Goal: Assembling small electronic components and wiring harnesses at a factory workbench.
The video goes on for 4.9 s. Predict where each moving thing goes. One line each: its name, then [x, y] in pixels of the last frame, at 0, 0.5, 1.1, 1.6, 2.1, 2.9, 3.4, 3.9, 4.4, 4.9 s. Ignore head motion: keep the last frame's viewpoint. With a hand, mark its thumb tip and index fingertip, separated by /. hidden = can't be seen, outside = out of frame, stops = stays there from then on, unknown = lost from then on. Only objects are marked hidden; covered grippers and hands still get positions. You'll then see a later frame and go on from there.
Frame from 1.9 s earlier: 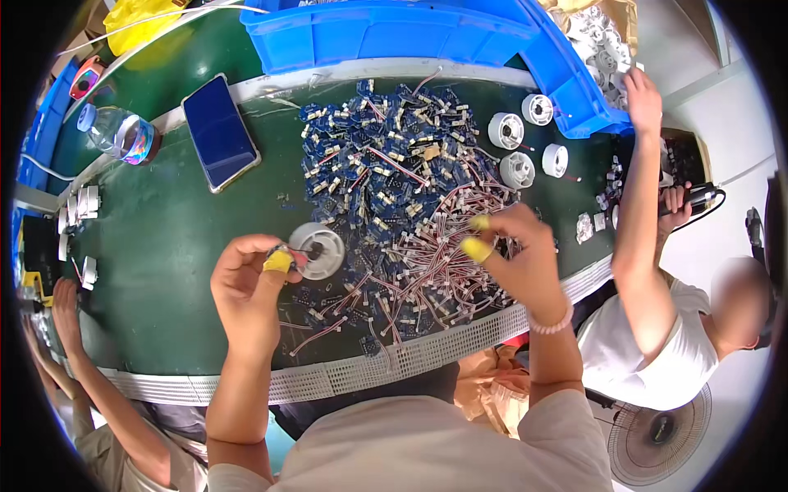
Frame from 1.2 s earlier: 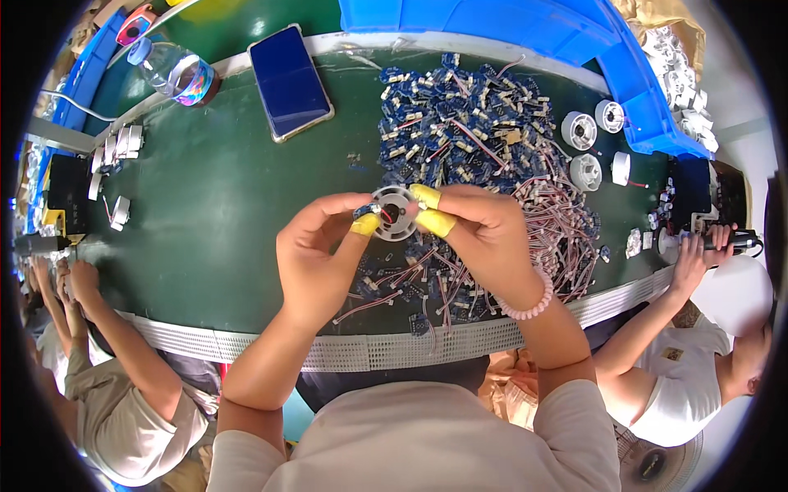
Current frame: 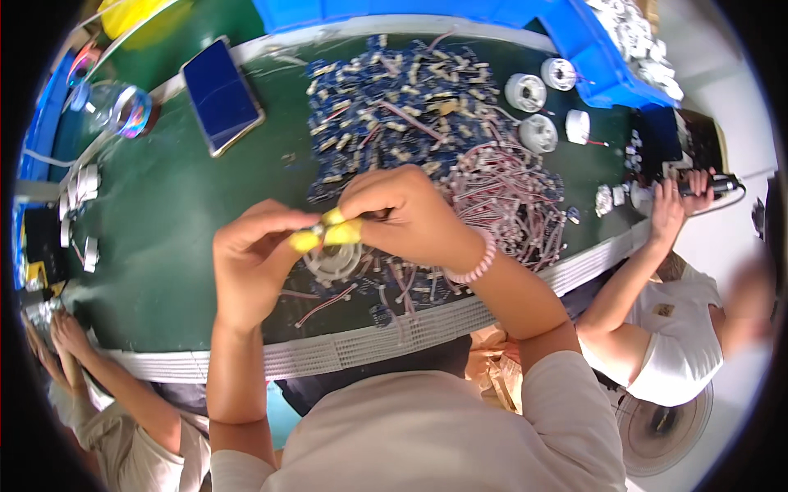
white round plastic housing: [332, 256] [291, 229] [105, 244] stops
white round plastic housing: [526, 92] [526, 92] [528, 136] [450, 159] [359, 192] [375, 248] [327, 211] [321, 201] [317, 202] [336, 198]
small blue circuit board: [313, 229] [220, 240] [148, 256] [107, 267] stops
small blue circuit board: hidden hidden hidden [330, 232] [328, 225] [297, 213] [281, 207] [276, 206] hidden hidden
left hand: [308, 238]/[314, 219] [230, 250]/[221, 231] [312, 198]/[316, 172] [326, 251]/[328, 227] [322, 233]/[327, 216] [344, 224]/[348, 210] [293, 209]/[283, 197] [276, 212]/[274, 198] [295, 223]/[286, 200] [352, 234]/[348, 213]
right hand: [343, 231]/[334, 221] [470, 140]/[489, 116] [561, 107]/[555, 96] [358, 232]/[352, 212] [354, 235]/[346, 211] [369, 239]/[368, 227] unknown

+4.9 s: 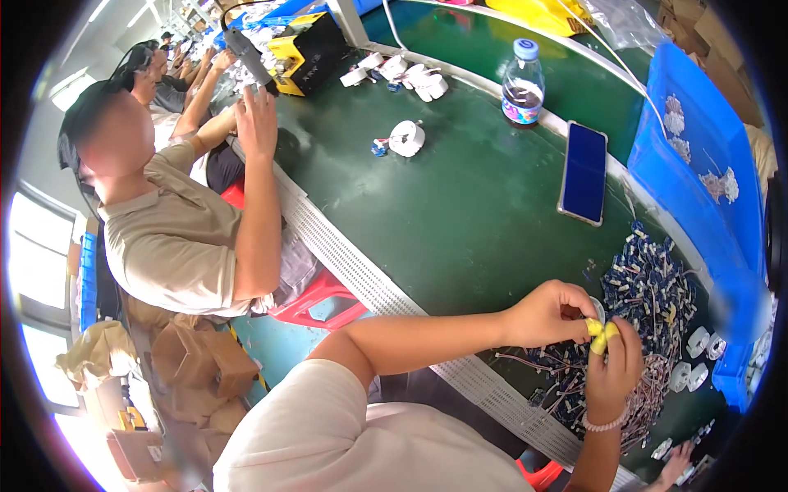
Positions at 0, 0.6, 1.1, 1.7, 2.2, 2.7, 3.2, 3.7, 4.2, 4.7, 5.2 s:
white round plastic housing: [593, 310] [585, 314] [581, 306] [569, 308] [505, 234] [492, 201] stops
white round plastic housing: [681, 375] [681, 375] [681, 375] [681, 375] [681, 375] [704, 354] [609, 351] [604, 330] [590, 325] [576, 320] [582, 331]
small blue circuit board: hidden [572, 309] [563, 305] [557, 318] [476, 195] [525, 209] stops
small blue circuit board: hidden hidden hidden hidden hidden [541, 303] [579, 309] [577, 327] [573, 308] [569, 290] [580, 300]
red and white connector wire: hidden hidden [583, 328] [555, 266] [523, 210] [503, 186] stops
left hand: [586, 337]/[597, 326] [571, 313]/[592, 302] [562, 313]/[576, 300] [562, 328]/[576, 319] [485, 207]/[492, 193] [537, 307]/[560, 294] [567, 316]/[589, 304] [569, 326]/[589, 324] [565, 324]/[580, 324] [567, 301]/[580, 285] [575, 310]/[590, 292]
right hand: [606, 339]/[613, 334] [586, 340]/[597, 332] [578, 332]/[586, 323] [571, 339]/[577, 330] [691, 351]/[702, 349] [709, 362]/[714, 352] [590, 338]/[603, 328] [582, 339]/[591, 337] [578, 351]/[583, 344] [636, 366]/[642, 360] [590, 325]/[595, 317]

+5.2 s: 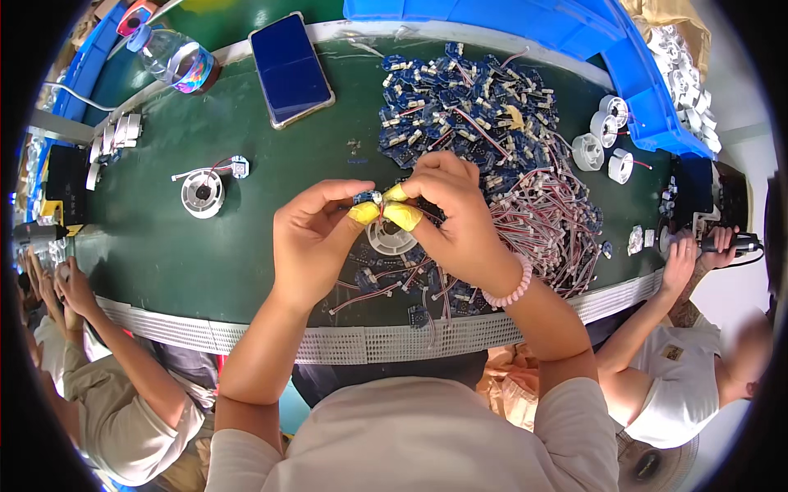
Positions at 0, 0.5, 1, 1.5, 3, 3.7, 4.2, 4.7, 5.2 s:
white round plastic housing: [392, 231] [400, 262] [389, 249] [377, 248] [193, 201] stops
white round plastic housing: [603, 128] [603, 128] [603, 128] [603, 128] [404, 238] [404, 266] [391, 230] [398, 213] [393, 230]
small blue circuit board: [367, 198] [362, 230] [366, 212] [321, 223] [187, 167] stops
small blue circuit board: hidden hidden hidden hidden [373, 212] [385, 227] [360, 198] [372, 200] [378, 203]
red and white connector wire: [409, 203] [410, 224] [423, 213] hidden [175, 204] stops
red and white connector wire: hidden hidden hidden hidden hidden hidden [473, 126] [445, 200] [439, 210]
left hand: [367, 214]/[368, 183] [365, 243]/[371, 220] [367, 228]/[370, 203] [303, 232]/[306, 213] [374, 225]/[377, 196] [383, 233]/[396, 216] [364, 210]/[367, 189] [368, 217]/[373, 181] [374, 220]/[379, 190]
right hand: [399, 215]/[397, 203] [395, 237]/[396, 233] [394, 228]/[401, 217] [496, 182]/[505, 164] [406, 228]/[400, 209] [415, 250]/[409, 236] [511, 160]/[511, 146] [420, 206]/[411, 189] [402, 215]/[409, 203]

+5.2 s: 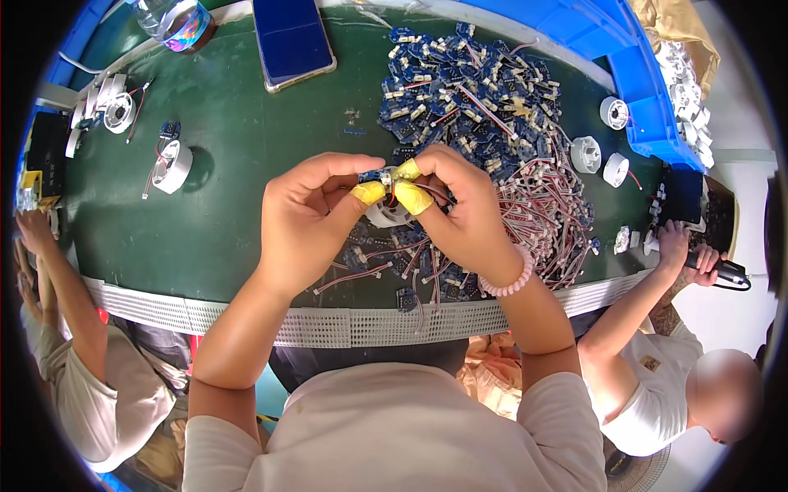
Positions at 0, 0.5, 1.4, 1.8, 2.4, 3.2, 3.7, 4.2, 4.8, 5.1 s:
white round plastic housing: [389, 207] [387, 216] [241, 172] [125, 176] stops
white round plastic housing: [613, 113] [613, 113] [613, 113] [613, 113] [556, 154] [405, 186] [375, 221] [375, 201] [392, 198] [382, 202]
small blue circuit board: [373, 177] [375, 181] [171, 183] [161, 188] [150, 195] stops
small blue circuit board: hidden hidden hidden hidden [349, 199] [357, 185] [361, 188] [338, 175] [359, 180] [359, 181]
red and white connector wire: [431, 191] [424, 194] hidden hidden [130, 208] stops
red and white connector wire: hidden hidden hidden hidden hidden hidden hidden hidden [434, 174] [416, 190]
left hand: [370, 195]/[378, 162] [369, 199]/[382, 171] [170, 188]/[164, 171] [257, 185]/[265, 146] [346, 213]/[359, 181] [358, 200]/[367, 172] [355, 197]/[367, 179] [345, 185]/[349, 165] [363, 201]/[370, 167] [359, 196]/[367, 166]
right hand: [400, 192]/[408, 179] [406, 199]/[410, 185] [631, 119]/[630, 126] [630, 114]/[628, 116] [586, 163]/[592, 147] [396, 202]/[395, 186] [382, 220]/[390, 203] [518, 200]/[526, 187] [411, 177]/[406, 158] [395, 197]/[391, 180]

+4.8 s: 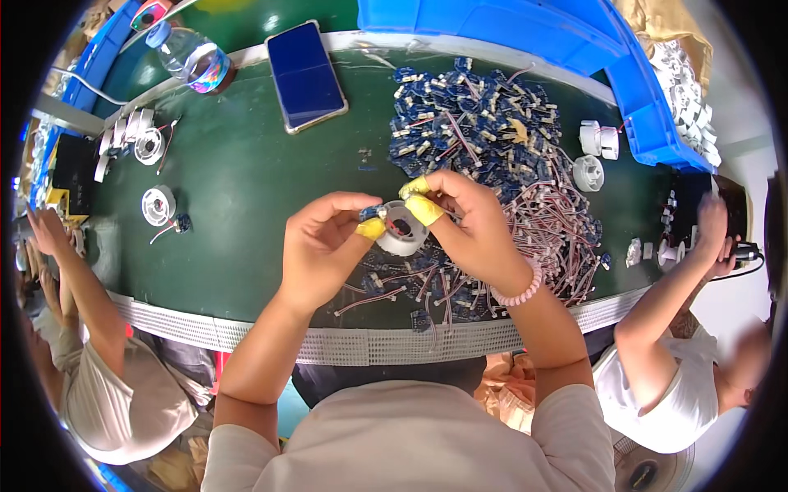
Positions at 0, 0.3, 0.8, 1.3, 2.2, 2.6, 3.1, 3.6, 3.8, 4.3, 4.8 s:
white round plastic housing: [401, 228] [392, 232] [401, 248] [295, 210] [179, 207] stops
white round plastic housing: [590, 137] [590, 137] [590, 137] [590, 137] [439, 218] [425, 228] hidden hidden hidden [419, 273] [397, 255]
small blue circuit board: [371, 213] [370, 214] [377, 229] [228, 219] [201, 237] [192, 244] stops
small blue circuit board: hidden hidden hidden hidden [387, 247] [387, 234] [385, 232] [383, 229] [389, 235] [379, 222] [369, 210]
red and white connector wire: [441, 203] [424, 219] [433, 232] [338, 233] [162, 236] stops
left hand: [374, 232]/[378, 201] [370, 227]/[376, 201] [378, 239]/[388, 218] [228, 227]/[223, 207] [377, 256]/[393, 235] [393, 247]/[403, 221] [399, 242]/[414, 221] [375, 232]/[383, 213] [378, 239]/[388, 226] [386, 239]/[400, 230] [363, 218]/[363, 197]
right hand: [416, 208]/[411, 191] [403, 227]/[398, 212] [404, 236]/[404, 227] [598, 129]/[605, 125] [455, 211]/[460, 192] [424, 226]/[426, 218] [423, 239]/[423, 225] [405, 243]/[403, 225] [407, 247]/[406, 233] [428, 259]/[421, 234] [492, 207]/[505, 209]

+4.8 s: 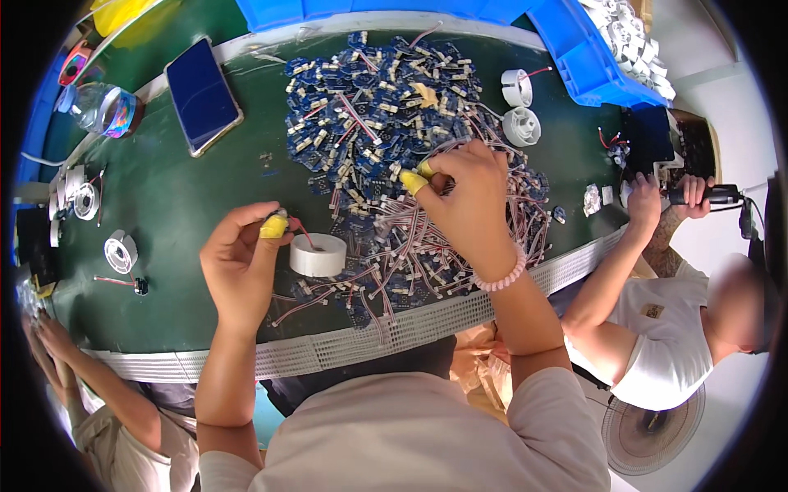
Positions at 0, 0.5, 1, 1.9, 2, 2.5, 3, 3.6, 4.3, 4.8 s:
white round plastic housing: [318, 255] [319, 253] [320, 264] [302, 244] [305, 244] [227, 227] [117, 236] stops
white round plastic housing: [516, 87] [516, 87] [516, 87] [516, 87] [516, 87] [500, 89] [480, 93] hidden hidden [318, 223]
small blue circuit board: [278, 215] [294, 232] [293, 228] [290, 222] [293, 230] [161, 268] [153, 262] [144, 255] stops
small blue circuit board: hidden hidden hidden hidden hidden hidden hidden [282, 197] [300, 220] [268, 203]
red and white connector wire: hidden [341, 123] [338, 164] [335, 217] [349, 227] hidden hidden [119, 260] stops
left hand: [276, 224]/[272, 203] [288, 243]/[294, 215] [308, 251]/[308, 222] [291, 234]/[289, 209] [293, 243]/[292, 220] [166, 272]/[157, 256] [281, 232]/[280, 191] [282, 211]/[280, 187] [291, 230]/[292, 211] [274, 215]/[271, 191]
right hand: [415, 182]/[429, 181] [404, 168]/[397, 153] [335, 235]/[320, 222] [314, 228]/[317, 220] [319, 233]/[317, 222] [499, 74]/[517, 59] [513, 93]/[512, 71] [312, 208]/[306, 189] [317, 249]/[314, 228] [403, 211]/[392, 206]

